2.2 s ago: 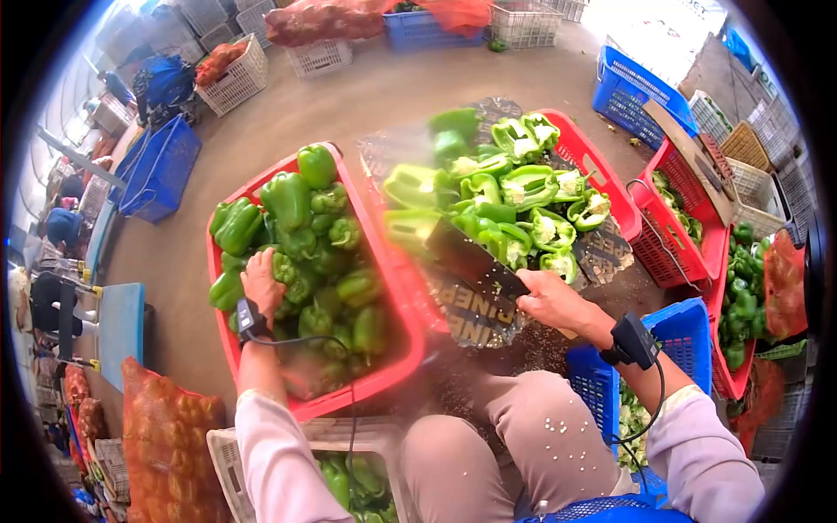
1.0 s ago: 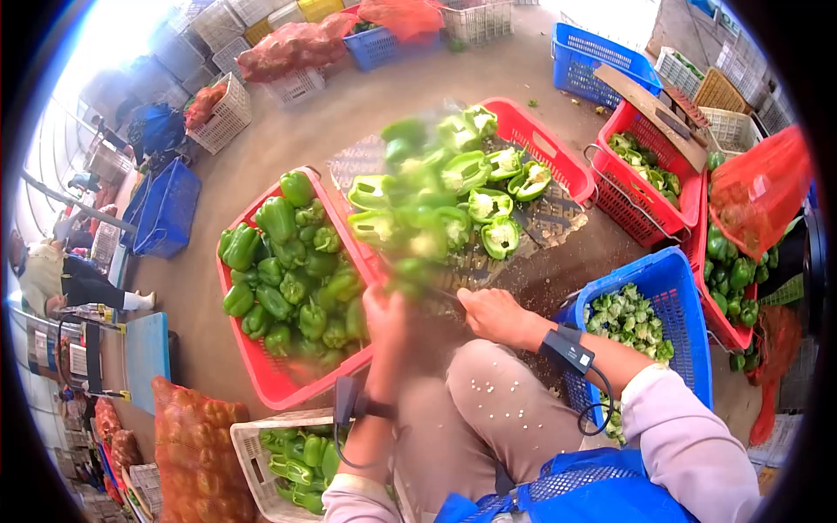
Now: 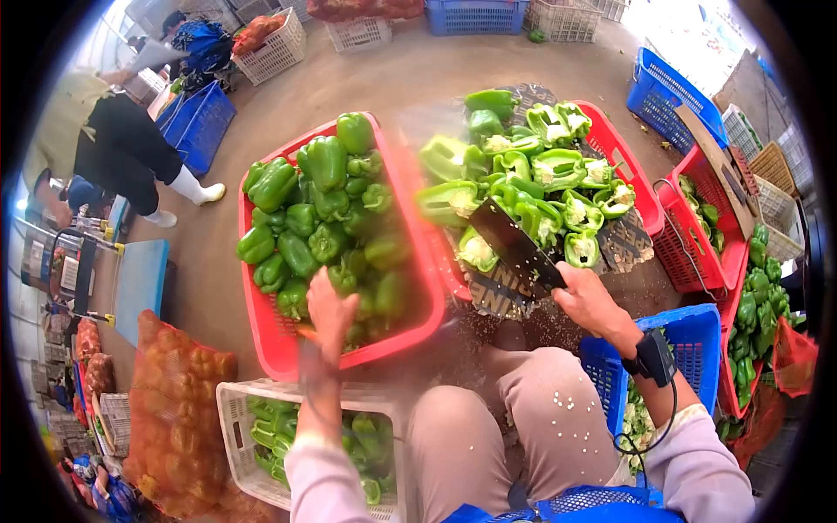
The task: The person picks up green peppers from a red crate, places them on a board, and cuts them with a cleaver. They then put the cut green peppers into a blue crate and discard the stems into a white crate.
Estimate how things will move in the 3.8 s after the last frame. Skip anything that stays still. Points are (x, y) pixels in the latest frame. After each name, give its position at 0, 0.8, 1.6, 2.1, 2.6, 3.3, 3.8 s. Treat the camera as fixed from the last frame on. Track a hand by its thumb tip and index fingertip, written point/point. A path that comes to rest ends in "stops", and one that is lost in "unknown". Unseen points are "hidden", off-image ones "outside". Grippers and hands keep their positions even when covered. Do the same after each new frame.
cleaver with pale handle: (517, 246) (553, 275) (514, 267) (518, 269) (484, 286) (528, 285) (555, 298)
green bell pepper: (339, 282) (485, 278) (461, 269) (410, 322) hidden hidden hidden
green bell pepper: hidden hidden hidden hidden (364, 304) (425, 285) (495, 296)
left hand: (352, 294)/(323, 265) (468, 276)/(473, 269) (463, 280)/(441, 261) (398, 321)/(407, 310) (380, 302)/(360, 291) (429, 307)/(410, 280) (490, 312)/(482, 285)
right hand: (560, 291)/(562, 282) (584, 320)/(587, 308) (535, 309)/(535, 297) (554, 300)/(553, 293) (536, 321)/(534, 310) (572, 320)/(570, 307) (589, 346)/(592, 330)

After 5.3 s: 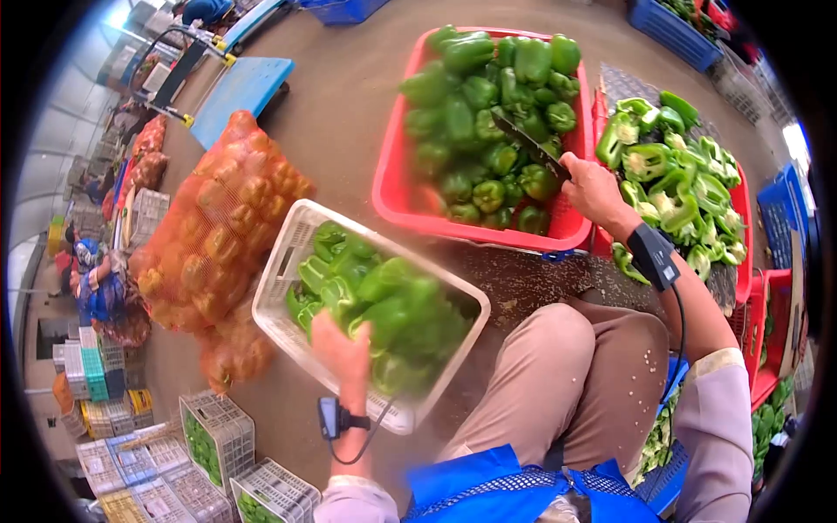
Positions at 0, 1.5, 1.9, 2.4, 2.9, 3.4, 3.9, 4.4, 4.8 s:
cleaver with pale handle: (530, 144) (543, 219) stops
green pepper half: hidden (634, 256) (717, 282) (700, 459) (457, 374) hidden hidden hidden hidden
green pepper half: hidden hidden hidden hidden (727, 296) (718, 281) (715, 424) (659, 482) (642, 459)
left hand: (368, 324)/(327, 308) (423, 329)/(422, 310) (709, 309)/(702, 239) (677, 472)/(716, 422) (477, 386)/(460, 345) (687, 343)/(726, 296) (713, 406)/(711, 388) (654, 437)/(660, 427) (630, 412)/(652, 393)
right hand: (571, 182)/(569, 172) (633, 271)/(642, 240) (703, 316)/(715, 249) (711, 471)/(720, 443) (713, 391)/(721, 375) (711, 285)/(708, 277) (710, 408)/(711, 404) (697, 438)/(695, 430) (638, 469)/(648, 426)

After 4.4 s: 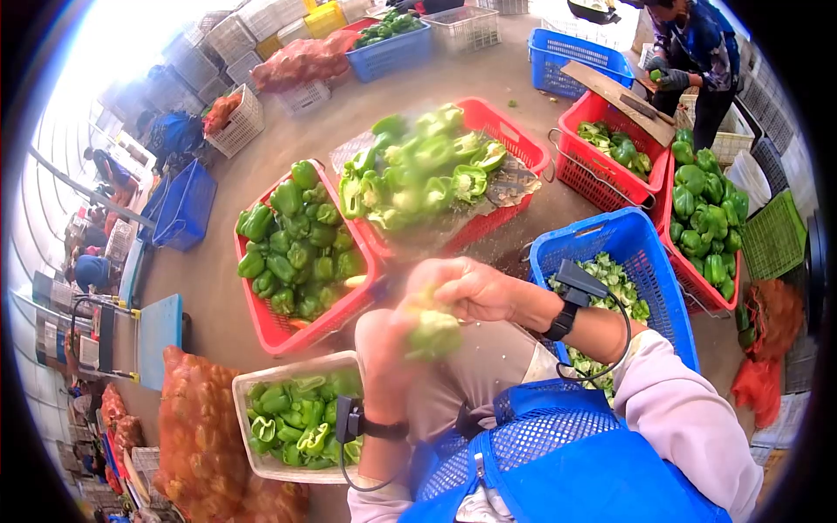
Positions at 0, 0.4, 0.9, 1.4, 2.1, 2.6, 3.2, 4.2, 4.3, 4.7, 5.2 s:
green pepper half: (432, 333) (393, 334) (449, 287) (458, 258) (458, 224) (298, 375) hidden hidden hidden hidden hidden
green pepper half: hidden hidden (439, 190) (439, 190) (439, 190) (439, 190) (450, 168) hidden hidden hidden hidden
green pepper half: hidden hidden hidden hidden hidden hidden hidden (484, 230) (467, 233) (458, 284) (471, 263)
left hand: (401, 318)/(418, 310) (365, 322)/(388, 301) (428, 285)/(447, 274) (436, 255)/(447, 250) (460, 235)/(458, 223) (314, 375)/(295, 375) (398, 218)/(396, 209) (361, 319)/(347, 295) (434, 268)/(426, 246) (449, 297)/(448, 304) (468, 265)/(465, 254)
right hand: (436, 285)/(430, 284) (407, 341)/(385, 317) (456, 300)/(459, 285) (466, 258)/(460, 241) (479, 205)/(475, 205) (553, 231)/(555, 215) (471, 177)/(460, 168) (493, 227)/(481, 217) (470, 233)/(462, 221) (463, 286)/(452, 269) (479, 279)/(469, 260)

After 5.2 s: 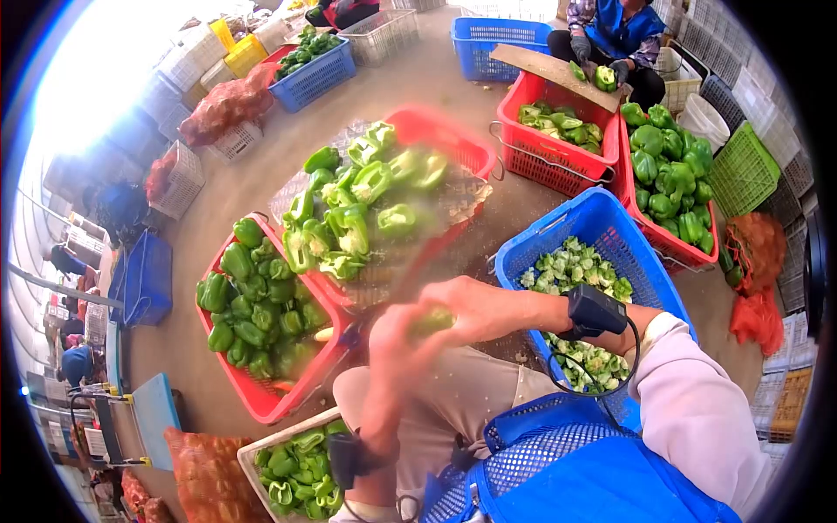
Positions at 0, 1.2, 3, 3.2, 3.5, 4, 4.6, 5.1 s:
green pepper half: (398, 220) (383, 249) hidden hidden hidden hidden hidden hidden
green pepper half: (430, 171) (430, 171) hidden (417, 193) (405, 263) (428, 307) (300, 445) hidden
left hand: (428, 323)/(423, 311) (336, 282)/(335, 270) unknown
right hand: (443, 337)/(428, 316) (393, 248)/(388, 235) unknown

